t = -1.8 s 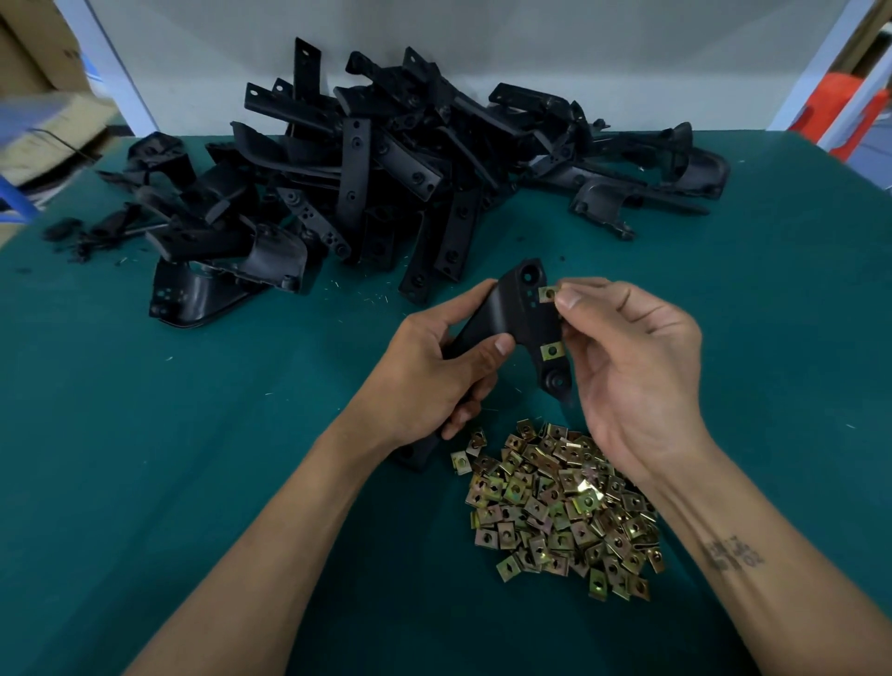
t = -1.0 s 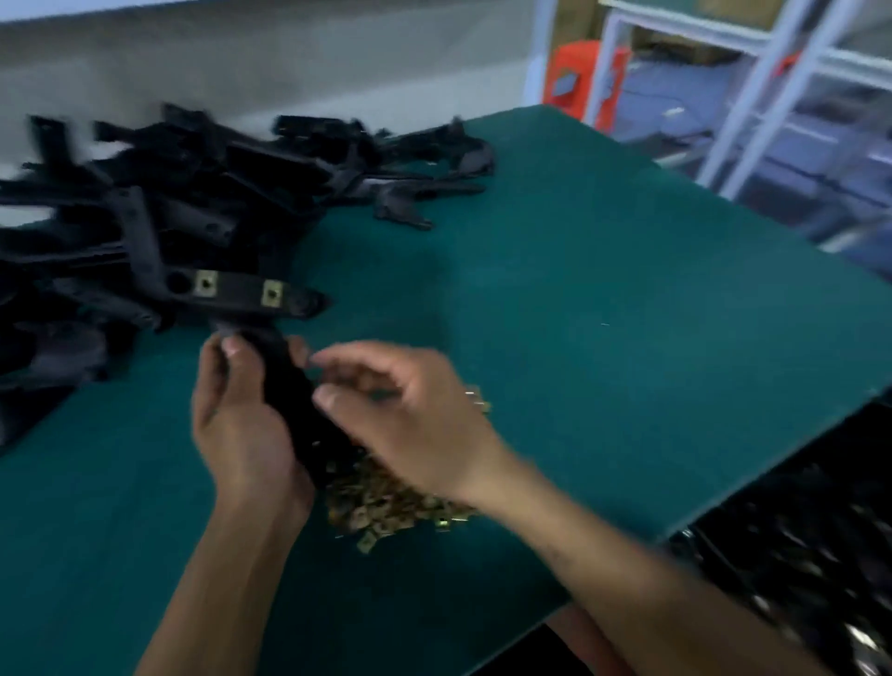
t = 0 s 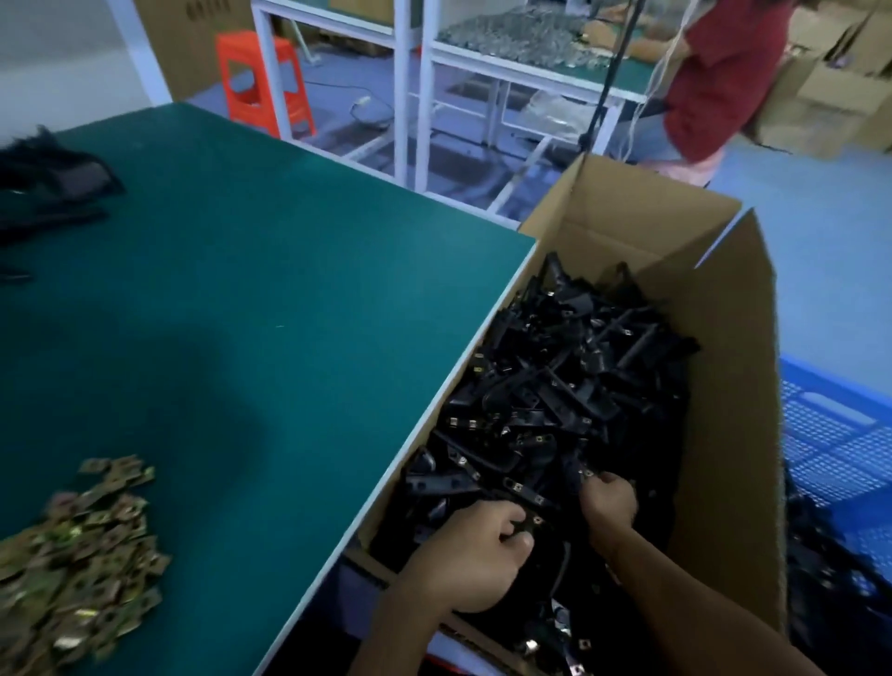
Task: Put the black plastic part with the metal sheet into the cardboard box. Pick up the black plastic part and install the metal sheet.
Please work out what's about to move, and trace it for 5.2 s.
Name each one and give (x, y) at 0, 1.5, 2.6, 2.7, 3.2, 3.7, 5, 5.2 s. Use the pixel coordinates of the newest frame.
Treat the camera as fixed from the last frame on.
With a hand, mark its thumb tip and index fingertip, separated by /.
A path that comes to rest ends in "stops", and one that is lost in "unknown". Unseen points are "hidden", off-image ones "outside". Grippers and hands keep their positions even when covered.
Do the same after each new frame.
left hand: (531, 523)/(524, 498) outside outside outside outside outside outside outside
right hand: (590, 487)/(593, 481) outside outside outside outside outside outside outside

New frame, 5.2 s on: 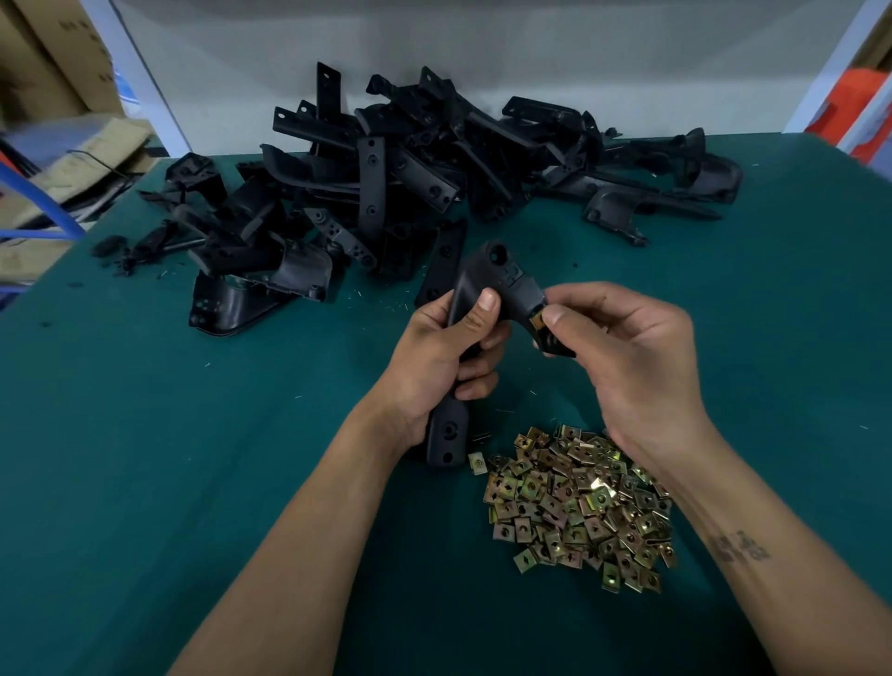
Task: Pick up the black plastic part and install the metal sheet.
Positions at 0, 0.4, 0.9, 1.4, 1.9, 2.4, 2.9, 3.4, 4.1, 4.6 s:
small brass metal clip: (539, 319) (566, 294) (555, 297) (552, 303) (551, 311) (544, 309) (542, 310) (544, 307) (542, 305) (537, 314)
left hand: (497, 295)/(494, 322) (498, 295)/(484, 327) (498, 297)/(485, 325) (497, 294)/(487, 325) (499, 298)/(494, 322) (490, 297)/(488, 325) (488, 295)/(488, 327) (491, 294)/(489, 325) (489, 292)/(492, 313) (492, 293)/(501, 304)
right hand: (543, 310)/(539, 295) (571, 294)/(568, 294) (552, 307)/(561, 295) (557, 303)/(565, 299) (553, 309)/(560, 305) (570, 301)/(560, 320) (554, 319)/(555, 319) (513, 353)/(552, 302) (519, 354)/(544, 307) (521, 359)/(548, 311)

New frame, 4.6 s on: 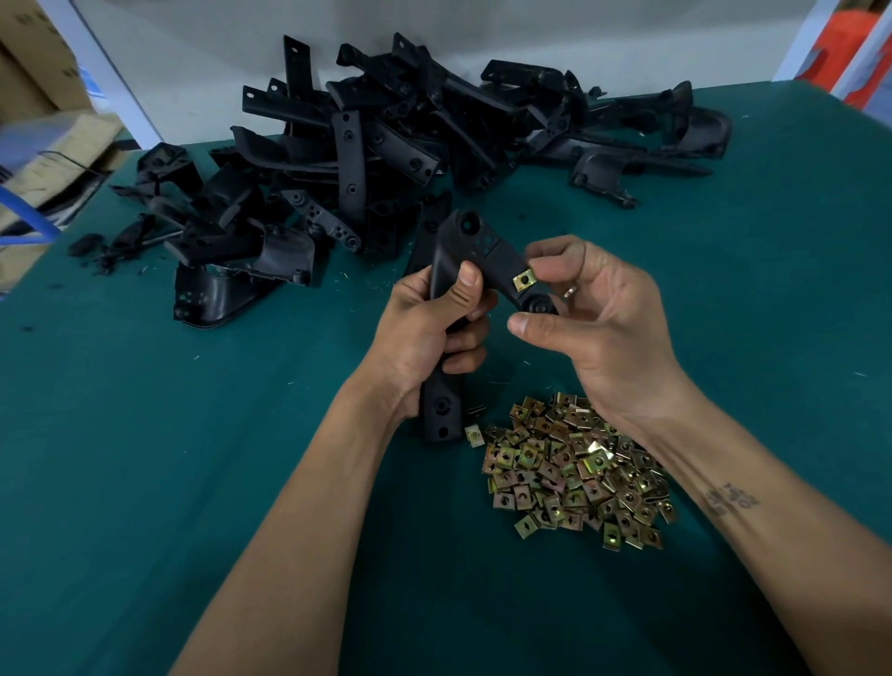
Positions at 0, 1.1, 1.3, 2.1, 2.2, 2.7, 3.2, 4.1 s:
black angled plastic bracket: (446, 289) (464, 291) (465, 287) (461, 299) (461, 297) (452, 293) (438, 287) (446, 288)
small brass metal clip: (524, 280) (548, 291) (549, 282) (546, 303) (545, 300) (542, 285) (533, 271) (531, 276)
left hand: (478, 263)/(488, 274) (497, 273)/(486, 311) (496, 268)/(492, 308) (492, 285)/(474, 314) (491, 281)/(472, 315) (489, 273)/(471, 316) (468, 265)/(455, 302) (473, 266)/(468, 300)
right hand: (511, 328)/(535, 275) (545, 289)/(542, 288) (544, 280)/(537, 281) (535, 305)/(546, 305) (537, 301)/(548, 303) (538, 281)/(539, 286) (536, 262)/(537, 257) (531, 273)/(542, 272)

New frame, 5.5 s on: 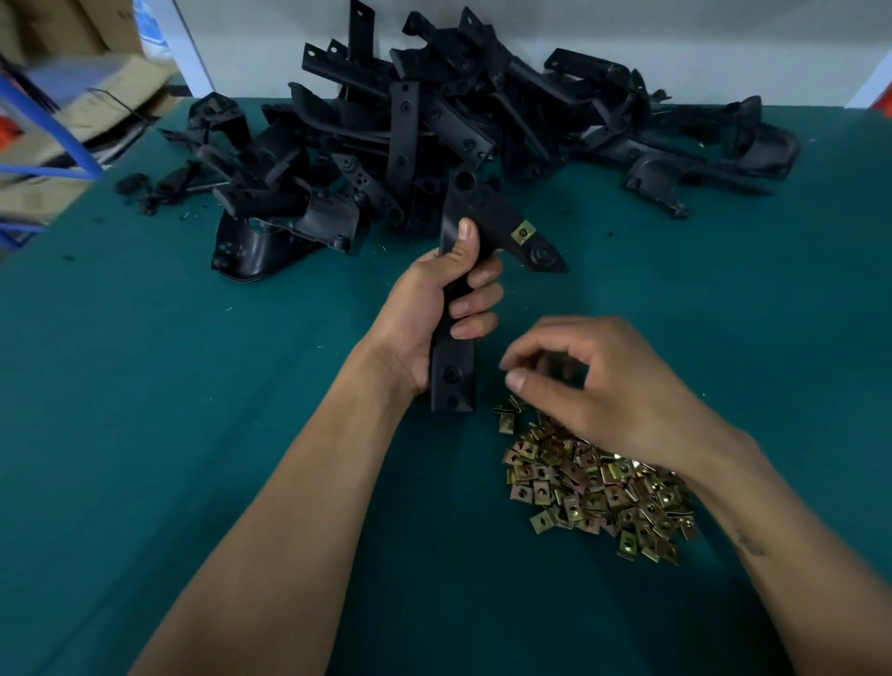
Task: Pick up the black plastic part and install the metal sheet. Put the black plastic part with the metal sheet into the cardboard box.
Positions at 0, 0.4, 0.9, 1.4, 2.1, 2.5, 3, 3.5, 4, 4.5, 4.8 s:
black angled plastic bracket: (457, 258) (462, 262) (505, 299) (516, 300) (511, 302) (512, 300) (490, 273) outside outside hidden hidden
small brass metal clip: (523, 233) (531, 240) (588, 314) (594, 320) (594, 316) (594, 317) (555, 233) outside outside hidden hidden
small brass metal clip: (506, 421) (508, 421) (621, 250) (599, 255) (594, 255) (577, 266) (511, 201) outside outside hidden hidden
left hand: (478, 223)/(483, 251) (485, 226)/(480, 261) (542, 278)/(524, 305) (555, 288)/(535, 313) (555, 286)/(533, 315) (555, 287)/(539, 314) (504, 229)/(542, 243) outside outside outside unknown
right hand: (503, 377)/(504, 375) (490, 398)/(499, 404) (628, 266)/(616, 237) (611, 262)/(619, 252) (607, 259)/(615, 255) (626, 239)/(593, 268) (572, 269)/(558, 261) outside outside outside unknown

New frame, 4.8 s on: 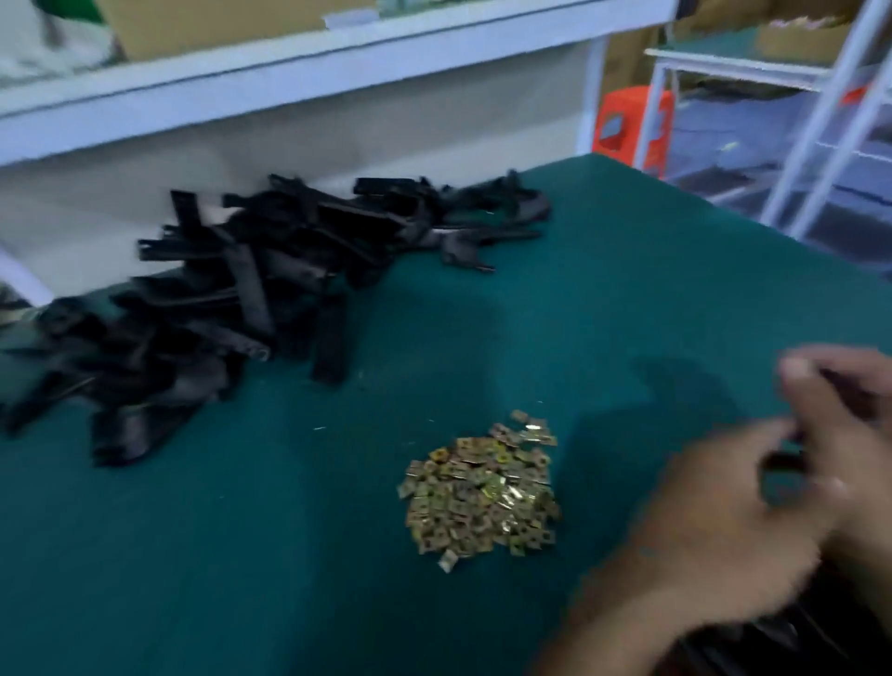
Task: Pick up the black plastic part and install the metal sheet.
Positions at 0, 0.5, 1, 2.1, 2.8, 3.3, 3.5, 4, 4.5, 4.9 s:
black angled plastic bracket: (332, 332) (310, 334) (338, 318) (335, 413) (333, 405) (345, 392) stops
small brass metal clip: hidden hidden hidden (423, 454) (402, 365) hidden hidden hidden hidden (381, 380)

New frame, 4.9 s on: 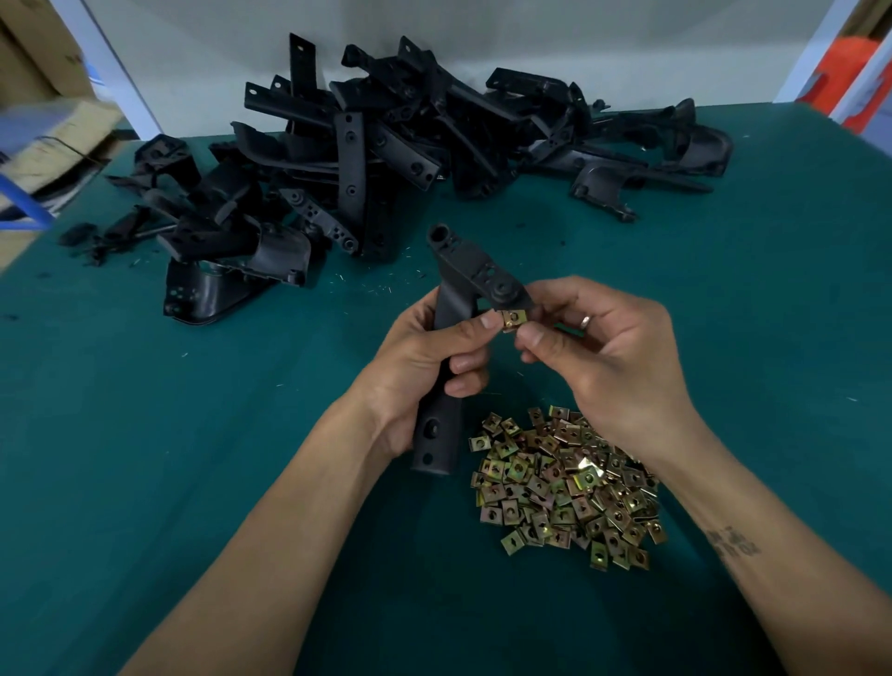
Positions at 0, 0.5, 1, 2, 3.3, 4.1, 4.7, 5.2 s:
black angled plastic bracket: (454, 325) (450, 335) (457, 341) (449, 331) (367, 301) (444, 336) (464, 348) (462, 349)
small brass metal clip: (513, 319) (509, 334) (562, 291) (539, 314) (406, 241) (522, 337) (545, 360) (543, 359)
small brass metal clip: hidden hidden hidden hidden (448, 411) (555, 285) (544, 293) (541, 295)
left hand: (501, 324)/(488, 315) (505, 348)/(500, 327) (484, 299)/(497, 322) (488, 299)/(476, 323) (362, 239)/(377, 274) (480, 306)/(479, 333) (504, 322)/(510, 338) (504, 320)/(509, 336)
right hand: (517, 332)/(514, 302) (519, 336)/(515, 325) (560, 306)/(572, 282) (542, 315)/(552, 301) (444, 417)/(446, 408) (564, 282)/(575, 278) (547, 301)/(556, 279) (549, 309)/(553, 293)

